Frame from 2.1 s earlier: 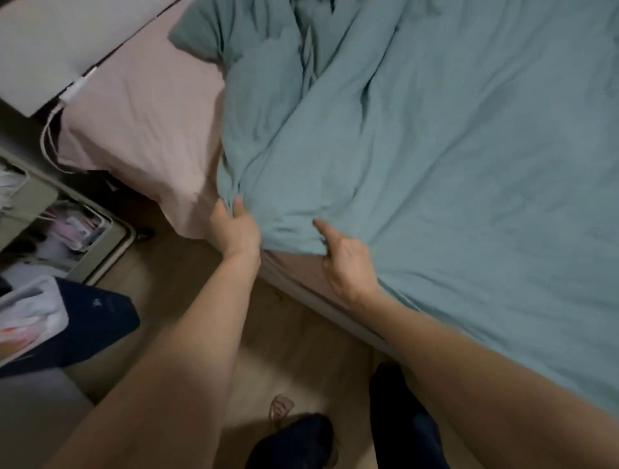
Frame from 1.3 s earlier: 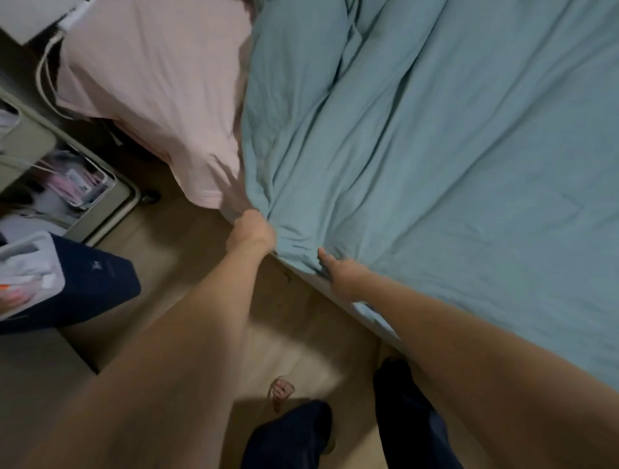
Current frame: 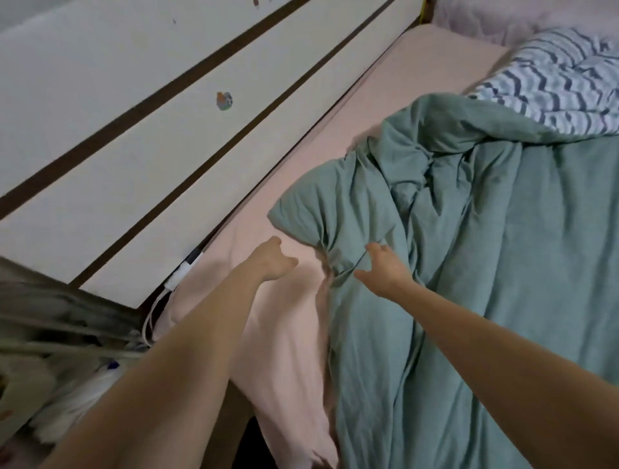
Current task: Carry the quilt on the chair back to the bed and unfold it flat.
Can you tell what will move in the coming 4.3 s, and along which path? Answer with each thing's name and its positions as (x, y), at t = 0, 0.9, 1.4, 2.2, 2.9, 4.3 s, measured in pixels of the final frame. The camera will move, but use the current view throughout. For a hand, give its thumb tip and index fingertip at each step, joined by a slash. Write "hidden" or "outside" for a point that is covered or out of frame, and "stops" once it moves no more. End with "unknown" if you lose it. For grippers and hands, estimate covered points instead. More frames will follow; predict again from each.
green quilt with striped underside: (493, 242) (422, 203) (460, 259) (372, 358) outside outside
left hand: (297, 258)/(276, 240) (310, 198)/(313, 195) (270, 258)/(272, 242) (34, 295)/(51, 274) outside outside/(398, 463)
right hand: (354, 269)/(367, 245) (325, 198)/(333, 207) (306, 235)/(302, 235) (135, 278)/(153, 268) outside outside

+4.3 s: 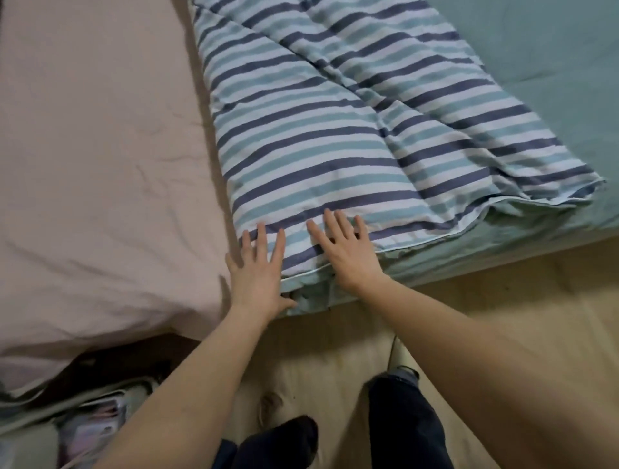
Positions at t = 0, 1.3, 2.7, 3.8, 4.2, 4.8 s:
green quilt with striped underside: (426, 126) (383, 126) (156, 209) stops
pink bed sheet: (102, 174) (102, 174) (123, 222) (119, 199) (93, 183) (50, 214)
left hand: (298, 292)/(280, 225) (183, 293)/(186, 281) (105, 325)/(134, 318) (12, 392)/(29, 401) (3, 375)/(36, 370) outside
right hand: (334, 261)/(313, 217) (252, 282)/(238, 253) (152, 335)/(124, 295) (74, 354)/(83, 349) (14, 330)/outside outside

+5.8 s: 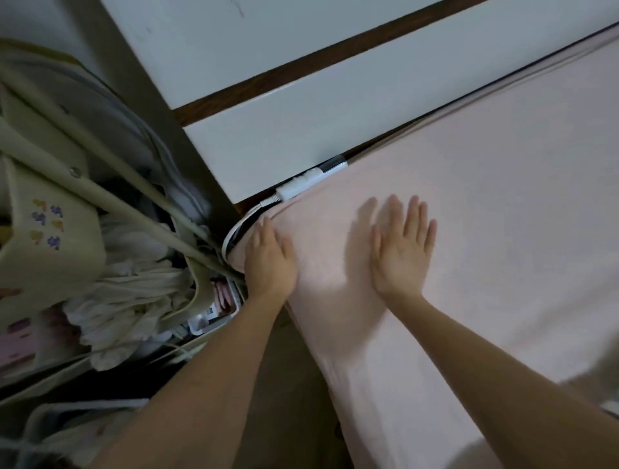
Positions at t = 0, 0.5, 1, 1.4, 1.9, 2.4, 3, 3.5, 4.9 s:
left hand: (282, 232)/(267, 222) (398, 303)/(393, 259) (386, 391)/(375, 376) outside outside outside outside outside outside
right hand: (376, 227)/(397, 203) (493, 328)/(531, 305) outside outside outside outside outside outside outside

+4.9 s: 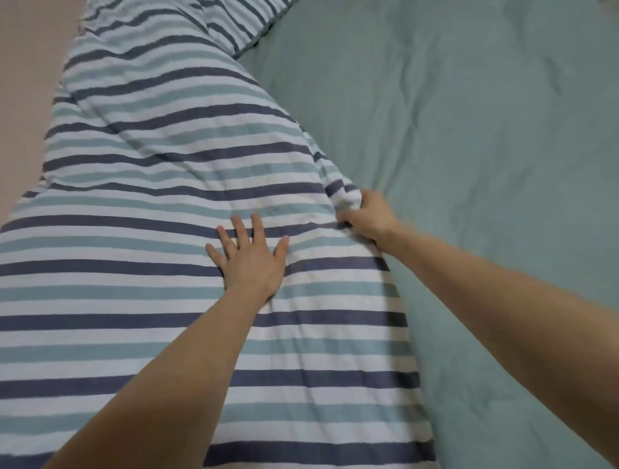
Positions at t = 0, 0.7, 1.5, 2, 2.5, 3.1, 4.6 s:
green quilt with striped underside: (348, 193) (448, 226) stops
left hand: (284, 236)/(253, 212) (334, 346)/(309, 299) outside outside outside outside outside
right hand: (339, 211)/(341, 204) (371, 347)/(386, 304) outside outside outside outside outside

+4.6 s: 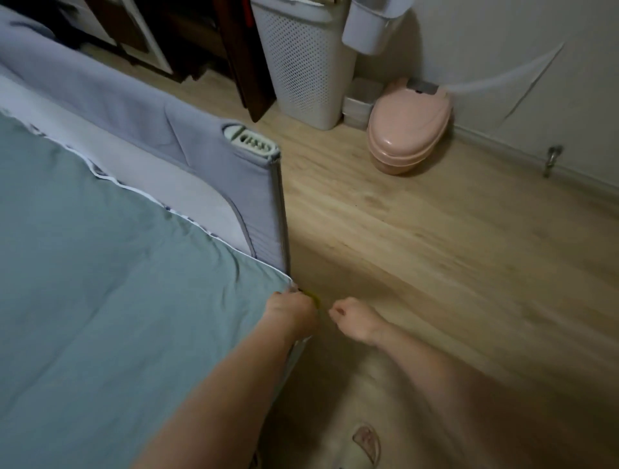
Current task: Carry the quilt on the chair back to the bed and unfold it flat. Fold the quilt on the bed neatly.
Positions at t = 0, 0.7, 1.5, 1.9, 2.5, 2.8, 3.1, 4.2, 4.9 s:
left hand: (317, 314)/(308, 304) outside outside outside outside outside outside outside (35, 123)/(14, 132)
right hand: (328, 308)/(331, 323) outside outside outside outside outside outside outside outside

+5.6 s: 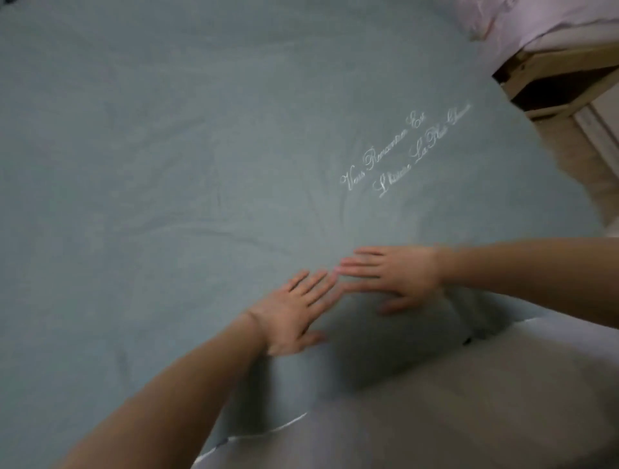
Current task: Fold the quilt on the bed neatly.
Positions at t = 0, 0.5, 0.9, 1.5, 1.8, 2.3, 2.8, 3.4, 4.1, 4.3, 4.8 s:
green quilt with striped underside: (232, 164) (232, 164) (232, 164) (232, 164) (232, 164) (232, 164) (232, 164) (232, 164) outside outside outside
left hand: (328, 331)/(340, 281) (504, 193)/(482, 186) outside outside outside outside outside outside outside outside outside
right hand: (375, 303)/(344, 273) outside outside outside outside outside outside outside outside outside outside

